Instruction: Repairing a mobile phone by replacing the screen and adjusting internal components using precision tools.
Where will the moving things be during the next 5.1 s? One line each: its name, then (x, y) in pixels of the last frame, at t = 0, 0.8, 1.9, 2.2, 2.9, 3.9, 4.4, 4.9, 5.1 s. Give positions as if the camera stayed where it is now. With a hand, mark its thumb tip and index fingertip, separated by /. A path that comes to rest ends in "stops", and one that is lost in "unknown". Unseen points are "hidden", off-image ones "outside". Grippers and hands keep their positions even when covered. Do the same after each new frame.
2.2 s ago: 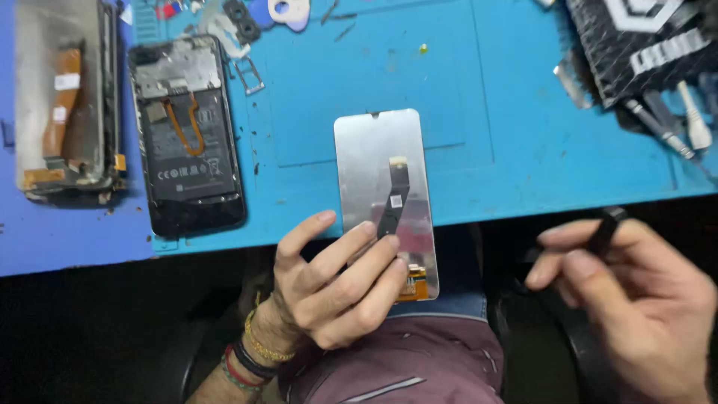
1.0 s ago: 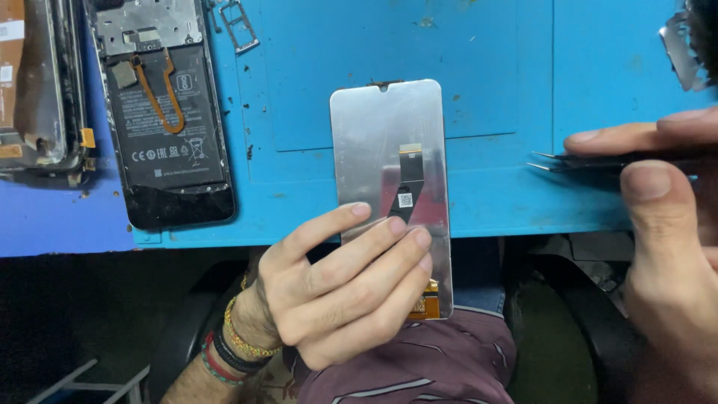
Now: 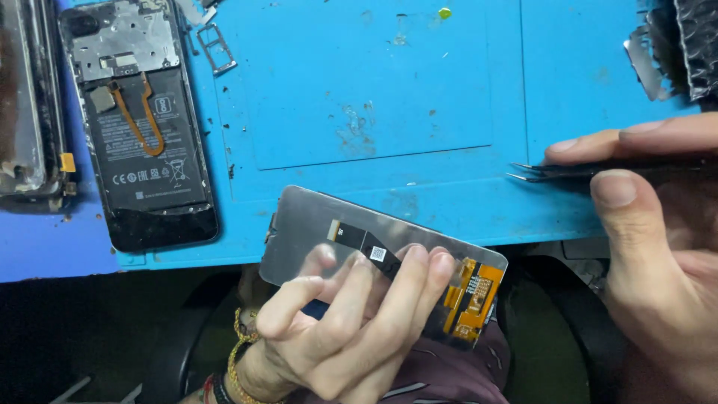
cracked phone screen panel: (383, 267) (405, 296) (385, 296) (391, 291) (385, 290) (369, 291) (357, 296) (360, 305) (361, 297)
black tweezers: (623, 169) (598, 218) (566, 267) (564, 247) (567, 259) (548, 256) (526, 254) (563, 254) (484, 256)
left hand: (406, 274)/(447, 253) (466, 289)/(475, 281) (445, 281)/(451, 278) (461, 271)/(440, 284) (451, 273)/(436, 283) (425, 291)/(416, 301) (394, 322)/(405, 310) (398, 332)/(408, 312) (405, 329)/(417, 312)
right hand: (608, 164)/(628, 135) (580, 212)/(599, 201) (531, 267)/(548, 278) (541, 247)/(561, 247) (533, 259)/(544, 275) (485, 256)/(490, 259) (480, 255)/(483, 249) (496, 250)/(472, 234) (417, 256)/(414, 239)

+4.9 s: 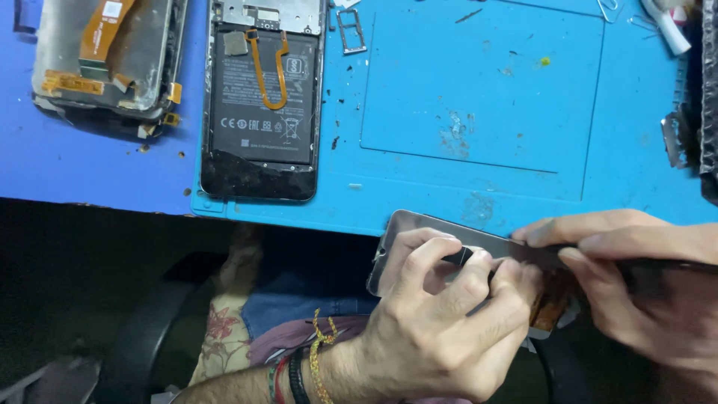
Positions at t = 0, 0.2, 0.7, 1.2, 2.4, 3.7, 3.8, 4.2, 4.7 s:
cracked phone screen panel: (468, 275) (460, 270) (465, 274) (467, 273) (465, 273) (467, 276) (467, 276) (467, 274) (490, 288)
black tweezers: (628, 258) (599, 243) (597, 237) (619, 243) (570, 222) (606, 235) (603, 232) (566, 226) (681, 183)
left hand: (517, 297)/(513, 285) (517, 297)/(510, 289) (520, 300)/(511, 290) (513, 304)/(524, 283) (516, 302)/(513, 293) (523, 304)/(511, 290) (526, 302)/(514, 295) (528, 301)/(513, 294) (563, 304)/(532, 294)
right hand: (570, 249)/(538, 237) (518, 242)/(535, 223) (520, 245)/(523, 231) (547, 245)/(550, 242) (486, 229)/(518, 212) (524, 234)/(512, 240) (519, 238)/(513, 242) (486, 232)/(517, 215) (711, 179)/(706, 153)

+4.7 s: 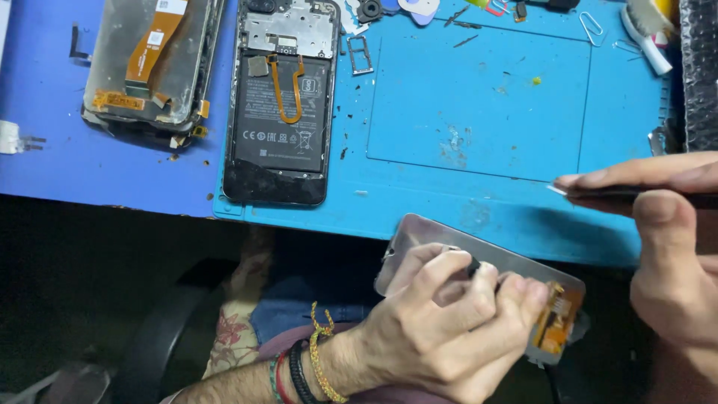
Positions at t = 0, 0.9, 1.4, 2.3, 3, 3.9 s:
cracked phone screen panel: (479, 290) (494, 303) (493, 299) (480, 289) (470, 296) (471, 304)
black tweezers: (645, 196) (668, 187) (642, 230) (617, 241) (571, 229) (590, 153)
left hand: (544, 304)/(516, 294) (509, 301)/(530, 286) (503, 294)/(528, 286) (481, 299)/(513, 283) (483, 301)/(505, 287) (490, 305)/(508, 292)
right hand: (666, 192)/(668, 170) (644, 171)/(652, 172) (597, 221)/(629, 214) (594, 241)/(626, 236) (522, 233)/(524, 230) (565, 162)/(579, 148)

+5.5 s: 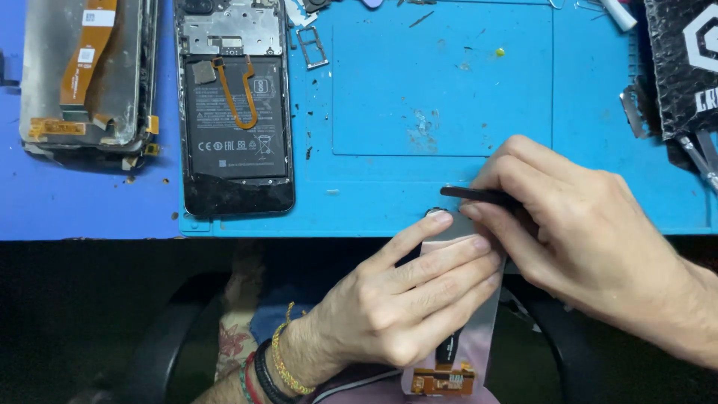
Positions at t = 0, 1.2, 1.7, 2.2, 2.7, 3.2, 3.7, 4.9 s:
cracked phone screen panel: (458, 303) (457, 290) (455, 290) (455, 291) (465, 284) (439, 224) (454, 220) (454, 224)
black tweezers: (494, 200) (623, 201) (590, 189) (579, 224) (657, 170) (635, 203) (627, 195) (602, 196)
left hand: (479, 292)/(499, 276) (469, 275)/(490, 269) (463, 284)/(491, 272) (464, 284)/(491, 271) (468, 289)/(496, 212) (493, 222)/(438, 146) (517, 217)/(469, 149) (518, 223)/(482, 156)
right hand: (473, 204)/(485, 201) (631, 221)/(595, 197) (580, 188)/(586, 165) (547, 227)/(562, 227) (694, 155)/(653, 151) (553, 198)/(541, 201) (552, 198)/(548, 215) (549, 210)/(550, 220)

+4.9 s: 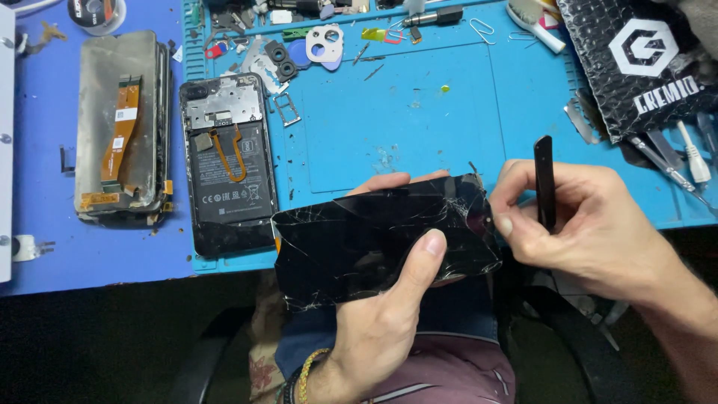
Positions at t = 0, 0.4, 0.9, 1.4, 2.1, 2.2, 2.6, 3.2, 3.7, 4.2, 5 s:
cracked phone screen panel: (387, 242) (391, 246) (393, 252) (375, 262) (371, 297) (372, 293) (376, 290) (351, 294) (328, 264) (435, 306) (434, 291)
black tweezers: (546, 202) (551, 211) (564, 204) (638, 183) (404, 29) (399, 40) (399, 47) (478, 18) (662, 167) (616, 152) (550, 200)
thin earpiece grille strip: hidden hidden hidden (548, 211) hidden hidden hidden (367, 65) stops
left hand: (435, 236)/(408, 183) (441, 239)/(417, 194) (438, 241)/(409, 198) (423, 257)/(389, 205) (416, 298)/(398, 244) (415, 298)/(400, 243) (417, 296)/(406, 242) (396, 294)/(379, 233) (402, 253)/(324, 157) (446, 295)/(462, 274) (434, 285)/(460, 266)
right hand: (504, 220)/(504, 229) (503, 229)/(514, 241) (513, 230)/(517, 242) (556, 214)/(558, 226) (387, 44)/(396, 37) (381, 55)/(387, 39) (391, 56)/(380, 42) (439, 31)/(443, 7) (712, 109)/(664, 122) (597, 140)/(611, 128) (504, 213)/(522, 194)

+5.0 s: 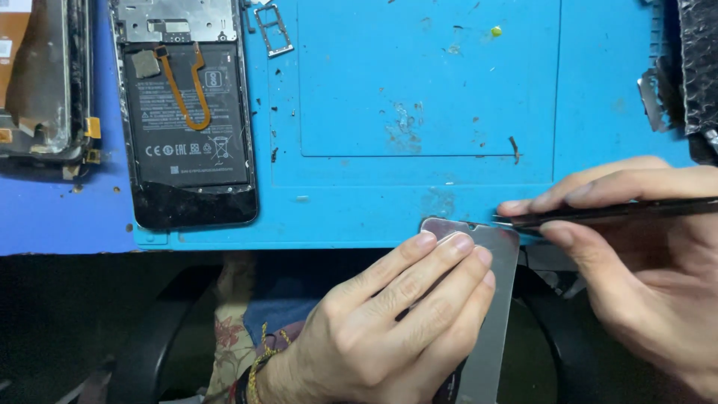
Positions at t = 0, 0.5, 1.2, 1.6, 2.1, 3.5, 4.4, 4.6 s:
cracked phone screen panel: (460, 320) (457, 314) (457, 321) (440, 253) (429, 256) (411, 212) (410, 223) (411, 224)
black tweezers: (617, 212) (608, 221) (603, 216) (656, 182) (631, 138) (559, 143) (555, 129) (554, 130)
left hand: (467, 318)/(492, 285) (460, 303)/(490, 277) (451, 322)/(493, 283) (477, 204)/(473, 192) (422, 255)/(460, 205) (444, 195)/(463, 177) (426, 207)/(459, 178) (426, 201)/(460, 183)
right hand: (548, 218)/(580, 199) (541, 227)/(577, 210) (527, 221)/(568, 211) (596, 192)/(645, 175) (555, 152)/(604, 124) (529, 150)/(543, 155) (494, 142)/(532, 133) (508, 139)/(537, 132)

